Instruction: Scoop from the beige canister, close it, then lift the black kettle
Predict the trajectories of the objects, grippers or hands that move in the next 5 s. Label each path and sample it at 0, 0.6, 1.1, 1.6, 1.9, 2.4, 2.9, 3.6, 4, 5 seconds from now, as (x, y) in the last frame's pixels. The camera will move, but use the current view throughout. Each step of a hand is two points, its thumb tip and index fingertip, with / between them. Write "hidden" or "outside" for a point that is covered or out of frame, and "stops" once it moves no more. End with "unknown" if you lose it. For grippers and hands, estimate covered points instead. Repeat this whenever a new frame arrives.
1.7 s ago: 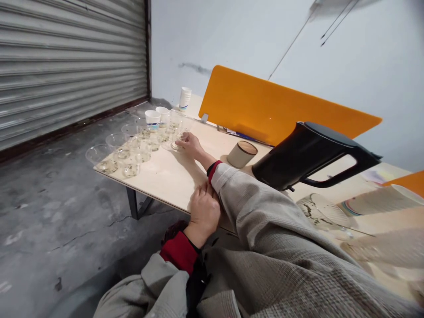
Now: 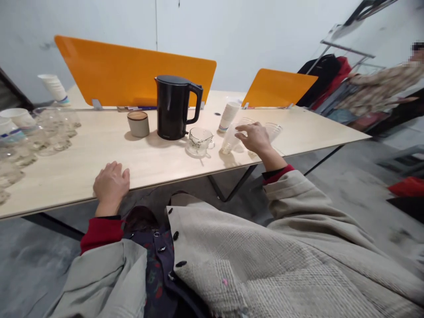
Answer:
clear plastic cup: hidden (242, 130) (238, 131) (190, 120) (143, 144) (140, 149) (140, 150) (140, 150) (140, 150) hidden
beige canister: (138, 125) (138, 125) (138, 125) (138, 125) (138, 125) (138, 125) (138, 125) (140, 129) (142, 129) (145, 167)
round wooden lid: (137, 115) (137, 115) (137, 115) (137, 115) (137, 115) (137, 115) (137, 115) (138, 120) (140, 120) (142, 158)
left hand: (126, 169)/(125, 169) (127, 169)/(127, 169) (128, 169)/(127, 169) (127, 171)/(126, 169) (128, 171)/(127, 169) (129, 172)/(128, 169) (129, 172)/(127, 170) (130, 173)/(128, 169) (131, 173)/(129, 169) (139, 177)/(131, 162)
right hand: (237, 133)/(235, 129) (234, 136)/(231, 134) (236, 129)/(233, 131) (199, 117)/(192, 123) (144, 141)/(142, 144) (141, 147)/(141, 151) (140, 144)/(138, 140) (132, 126)/(137, 117) (135, 127)/(139, 117) (135, 169)/(138, 148)

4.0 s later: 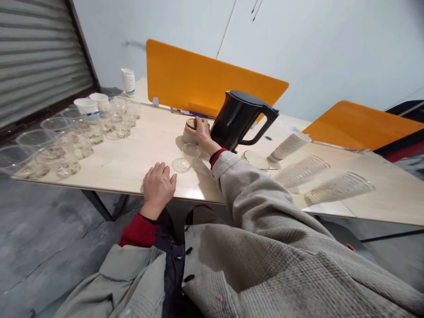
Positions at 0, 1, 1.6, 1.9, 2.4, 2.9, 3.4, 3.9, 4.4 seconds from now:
beige canister: (191, 132) (191, 175) (186, 171) (186, 171) (189, 172) (186, 171) (187, 172) (188, 174) (190, 176)
round wooden lid: (193, 124) (195, 167) (191, 165) (191, 165) (225, 157) (222, 177) stops
long gold spoon: hidden hidden hidden hidden hidden hidden (262, 169) (277, 161) (219, 176)
left hand: (174, 175)/(171, 169) (181, 183)/(177, 164) (190, 185)/(183, 159) (191, 186)/(181, 161) (192, 187)/(181, 161) (191, 185)/(180, 160) (191, 185)/(180, 161) (192, 189)/(181, 161) (193, 193)/(184, 162)
right hand: (185, 129)/(192, 120) (183, 175)/(190, 154) (179, 171)/(189, 153) (179, 170)/(188, 154) (212, 156)/(219, 146) (222, 171)/(232, 163) (266, 161)/(261, 166) (302, 166)/(291, 166) (234, 178)/(225, 181)

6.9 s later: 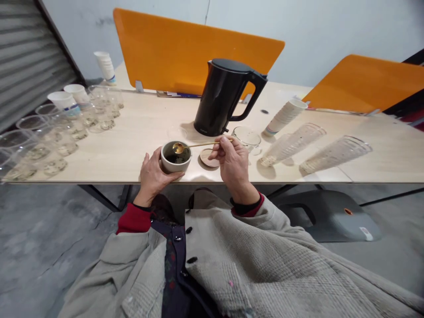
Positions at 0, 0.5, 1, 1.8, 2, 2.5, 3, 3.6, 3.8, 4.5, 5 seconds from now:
beige canister: (176, 159) (176, 158) (174, 158) (173, 157) (174, 157) (177, 161) (172, 161) (206, 140) (203, 117) (173, 120) (174, 118)
round wooden lid: (209, 157) (209, 157) (209, 157) (209, 157) (209, 157) (207, 152) (173, 154) (215, 128) (210, 104) (174, 110) (174, 109)
long gold spoon: (201, 145) (192, 132) (231, 117) (254, 143) (254, 143) hidden hidden hidden hidden hidden hidden
left hand: (181, 173)/(165, 148) (181, 172)/(165, 149) (181, 171)/(165, 148) (180, 169)/(162, 147) (179, 170)/(163, 148) (182, 176)/(168, 149) (180, 174)/(169, 149) (169, 167)/(172, 159) (168, 168)/(174, 161) stops
right hand: (222, 133)/(217, 142) (191, 125)/(191, 131) (251, 111)/(240, 119) (268, 138)/(274, 136) (223, 153)/(225, 144) (197, 157)/(200, 140) (163, 167)/(164, 146) (201, 137)/(209, 113) (197, 111)/(207, 90) (166, 119)/(169, 107) (165, 120)/(171, 108)

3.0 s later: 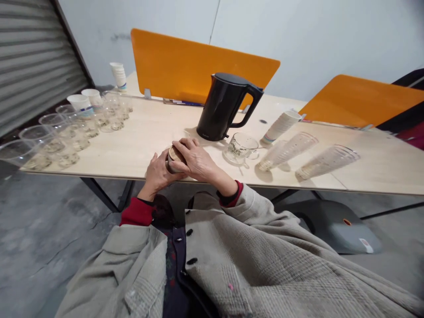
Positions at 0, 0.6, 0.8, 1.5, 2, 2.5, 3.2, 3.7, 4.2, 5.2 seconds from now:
beige canister: (176, 160) (209, 141) (206, 122) (178, 124) stops
round wooden lid: (178, 153) (217, 130) (212, 110) (179, 115) stops
black electric kettle: (221, 107) (221, 107) (221, 107) (221, 107) (221, 107) (221, 107) (221, 107) (221, 107) (216, 110) (232, 147)
left hand: (182, 173)/(173, 149) (172, 166)/(176, 159) (171, 167)/(177, 161) (172, 167)/(180, 163) (172, 167)/(179, 162) (173, 167)/(174, 150) (171, 165)/(174, 150) (171, 162)/(173, 153) (172, 163)/(173, 154) (227, 171)/(210, 150)
right hand: (168, 164)/(170, 146) (204, 138)/(212, 117) (201, 116)/(211, 98) (171, 123)/(175, 112) (171, 123)/(176, 113) unknown

